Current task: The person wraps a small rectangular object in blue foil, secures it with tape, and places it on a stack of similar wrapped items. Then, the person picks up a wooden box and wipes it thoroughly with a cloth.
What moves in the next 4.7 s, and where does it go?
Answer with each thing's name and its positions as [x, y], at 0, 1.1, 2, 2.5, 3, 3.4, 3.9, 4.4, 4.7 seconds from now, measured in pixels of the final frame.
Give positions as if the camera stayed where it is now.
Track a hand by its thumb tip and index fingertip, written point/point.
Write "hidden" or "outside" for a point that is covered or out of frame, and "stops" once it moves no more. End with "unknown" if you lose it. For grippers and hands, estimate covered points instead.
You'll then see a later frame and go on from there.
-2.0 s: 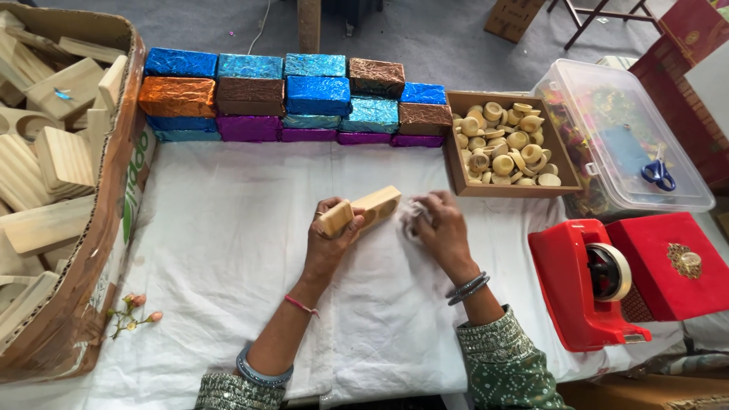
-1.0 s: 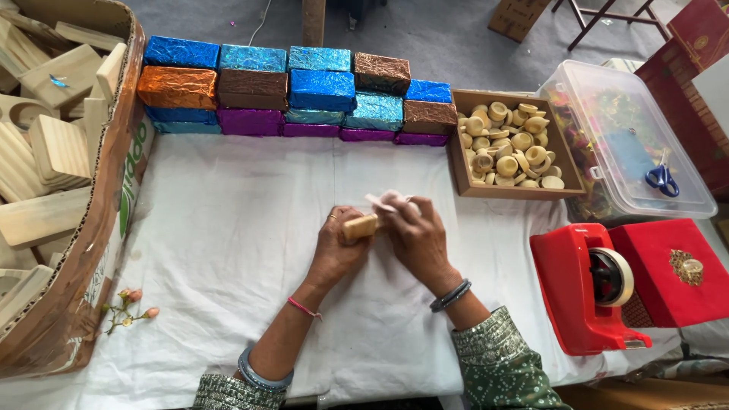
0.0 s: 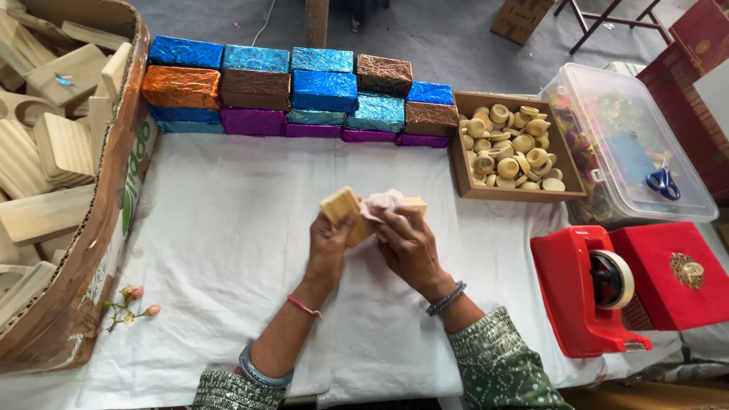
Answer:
wooden box with swivel lid: [364, 216] [379, 208] [353, 213] [359, 202] [348, 204] [352, 198] [360, 206] [368, 215] [374, 213]
white wiping cloth: [384, 205] [389, 215] [393, 213] [373, 249] [361, 241] [359, 231] [378, 273] [373, 237] [369, 271]
left hand: [357, 214]/[355, 199] [369, 222]/[366, 220] [332, 204]/[332, 202] [362, 218]/[354, 184] [326, 202]/[357, 204] [337, 207]/[347, 186] [341, 218]/[353, 187] [346, 211]/[375, 216] [358, 220]/[366, 195]
right hand: [380, 239]/[372, 220] [392, 244]/[382, 213] [383, 231]/[386, 203] [365, 256]/[365, 242] [365, 259]/[357, 244] [361, 271]/[346, 237] [384, 247]/[363, 238] [376, 254]/[367, 227] [377, 252]/[371, 229]

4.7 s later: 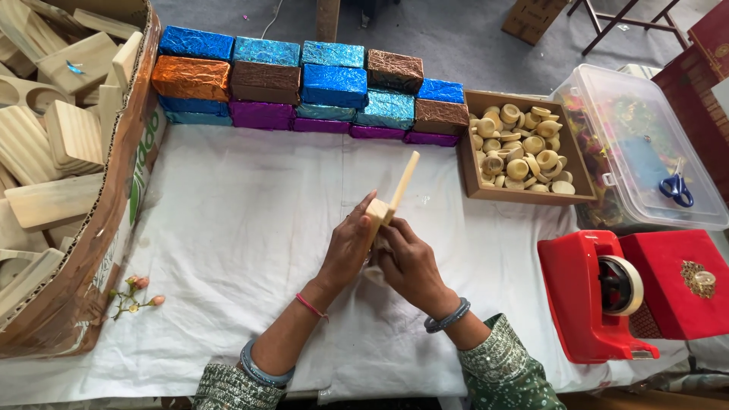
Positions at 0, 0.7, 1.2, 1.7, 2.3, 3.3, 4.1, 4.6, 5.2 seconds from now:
wooden box with swivel lid: [380, 210] [381, 224] [382, 229] [380, 243] [369, 224] [369, 226] [387, 213] [371, 216] [356, 201]
white wiping cloth: [374, 268] [415, 220] [432, 198] [404, 203] [418, 213] [380, 234] [396, 269] [381, 234] [377, 255]
left hand: [364, 216]/[373, 191] [364, 211]/[389, 231] [367, 212]/[390, 229] [378, 221]/[397, 226] [344, 202]/[375, 218] [359, 212]/[385, 228] [372, 226]/[376, 189] [359, 208]/[383, 220] [336, 199]/[366, 205]
right hand: [381, 249]/[376, 226] [427, 225]/[422, 205] [439, 204]/[438, 183] [409, 223]/[402, 200] [426, 214]/[425, 196] [389, 241]/[388, 220] [386, 260]/[381, 235] [384, 241]/[370, 220] [390, 254]/[373, 232]

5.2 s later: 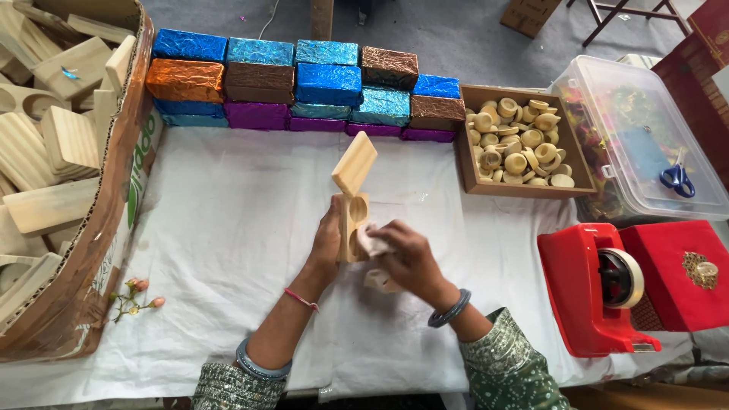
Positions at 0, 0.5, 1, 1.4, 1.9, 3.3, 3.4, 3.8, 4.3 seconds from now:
white wiping cloth: [375, 253] [371, 273] [372, 279] [381, 228] [378, 228] [363, 243] [352, 245] [359, 249] [371, 281]
left hand: [333, 198]/[363, 204] [349, 208]/[362, 185] [335, 200]/[365, 201] [333, 198]/[364, 195] [346, 203]/[376, 211] [317, 197]/[346, 194] [322, 198]/[352, 198] [322, 194]/[353, 198] [341, 212]/[348, 181]
right hand: [387, 252]/[370, 231] [374, 263]/[362, 243] [365, 268]/[359, 257] [380, 235]/[375, 210] [379, 241]/[373, 216] [371, 258]/[357, 234] [358, 271]/[349, 246] [366, 261]/[355, 245] [362, 273]/[350, 254]

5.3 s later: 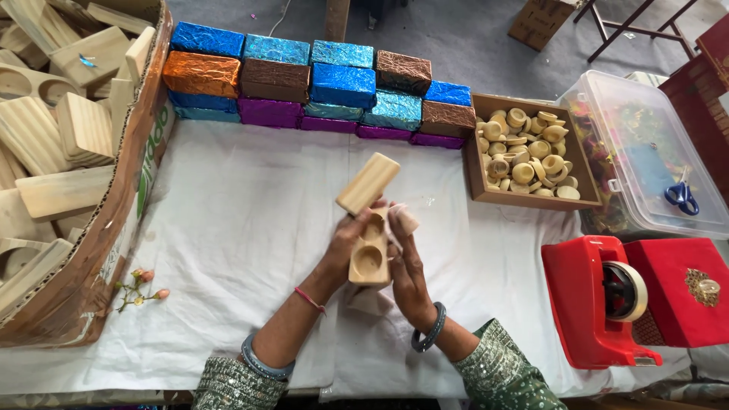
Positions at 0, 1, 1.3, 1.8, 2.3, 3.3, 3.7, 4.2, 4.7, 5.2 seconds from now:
wooden box with swivel lid: [369, 220] [346, 210] [362, 208] [381, 209] [371, 205] [368, 218] [379, 203] [393, 210] [370, 207] [365, 210]
white wiping cloth: [398, 230] [383, 253] [397, 256] [405, 243] [394, 244] [392, 220] [403, 225] [378, 242] [406, 227] [401, 228]
left hand: [365, 209]/[381, 205] [340, 199]/[345, 181] [346, 202]/[356, 186] [383, 226]/[379, 207] [376, 220]/[367, 200] [380, 228]/[373, 205] [380, 222]/[375, 198] [386, 231]/[384, 203] [384, 225]/[377, 205] [385, 228]/[377, 207]
right hand: [391, 250]/[388, 216] [357, 276]/[378, 224] [394, 236]/[407, 201] [432, 204]/[434, 184] [413, 219]/[416, 189] [394, 236]/[389, 209] [417, 223]/[419, 203] [386, 254]/[370, 231] [426, 228]/[422, 206] [421, 216]/[416, 193]

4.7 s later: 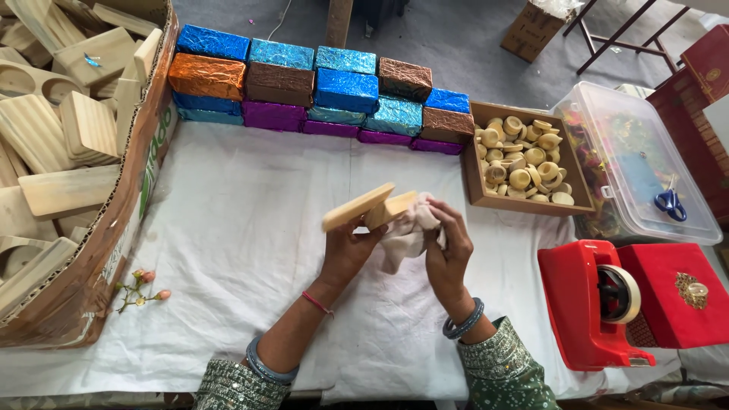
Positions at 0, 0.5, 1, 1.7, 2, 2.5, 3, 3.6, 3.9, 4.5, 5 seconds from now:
wooden box with swivel lid: [372, 210] [367, 212] [372, 213] [347, 213] [364, 220] [373, 244] [361, 233] [316, 210] [342, 215] [344, 218] [348, 215]
white wiping cloth: [408, 230] [402, 231] [411, 234] [410, 235] [423, 218] [404, 233] [400, 230] [388, 256] [375, 249] [372, 254] [388, 258]
left hand: [386, 228]/[379, 208] [385, 231]/[378, 210] [387, 232]/[380, 212] [358, 222]/[346, 181] [368, 218]/[376, 199] [386, 226]/[384, 192] [373, 216]/[366, 181] [331, 192]/[312, 167] [371, 214]/[357, 181] [375, 215]/[366, 186] [374, 227]/[368, 186]
right hand: [428, 232]/[424, 210] [422, 220]/[418, 197] [427, 214]/[414, 206] [419, 231]/[408, 214] [422, 226]/[427, 199] [411, 235]/[394, 218] [405, 234]/[393, 218] [386, 262]/[385, 243] [375, 265]/[366, 239] [376, 267]/[363, 241] [405, 247]/[397, 231]

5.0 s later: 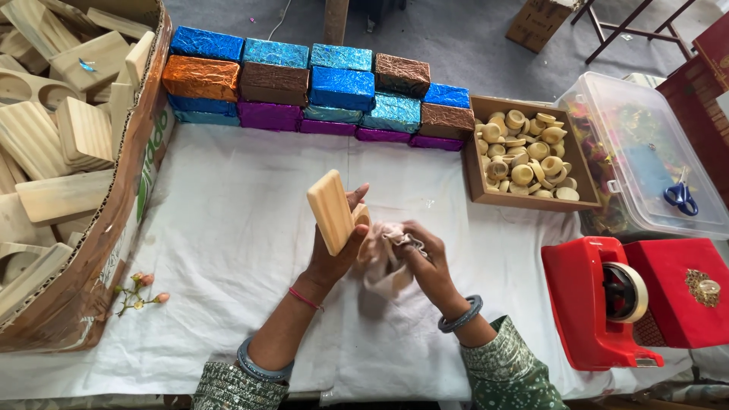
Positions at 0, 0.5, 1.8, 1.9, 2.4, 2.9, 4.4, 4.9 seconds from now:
wooden box with swivel lid: [343, 216] [352, 222] [350, 233] [339, 225] [311, 215] [317, 212] [315, 202] [319, 211]
white wiping cloth: [386, 259] [371, 278] [392, 261] [381, 275] [377, 281] [364, 283] [388, 269] [411, 250]
left hand: [368, 228]/[364, 187] [368, 231]/[370, 192] [339, 199]/[358, 194] [318, 193]/[338, 177] [282, 189]/[287, 170] [295, 185]/[305, 170] [293, 204]/[292, 200] [280, 218]/[272, 238]
right hand: [404, 248]/[395, 231] [372, 265]/[362, 238] [394, 243]/[377, 229] [382, 249]/[369, 233] [377, 264]/[366, 251] [362, 279]/[359, 260] [384, 244]/[389, 233] [415, 220]/[424, 213]

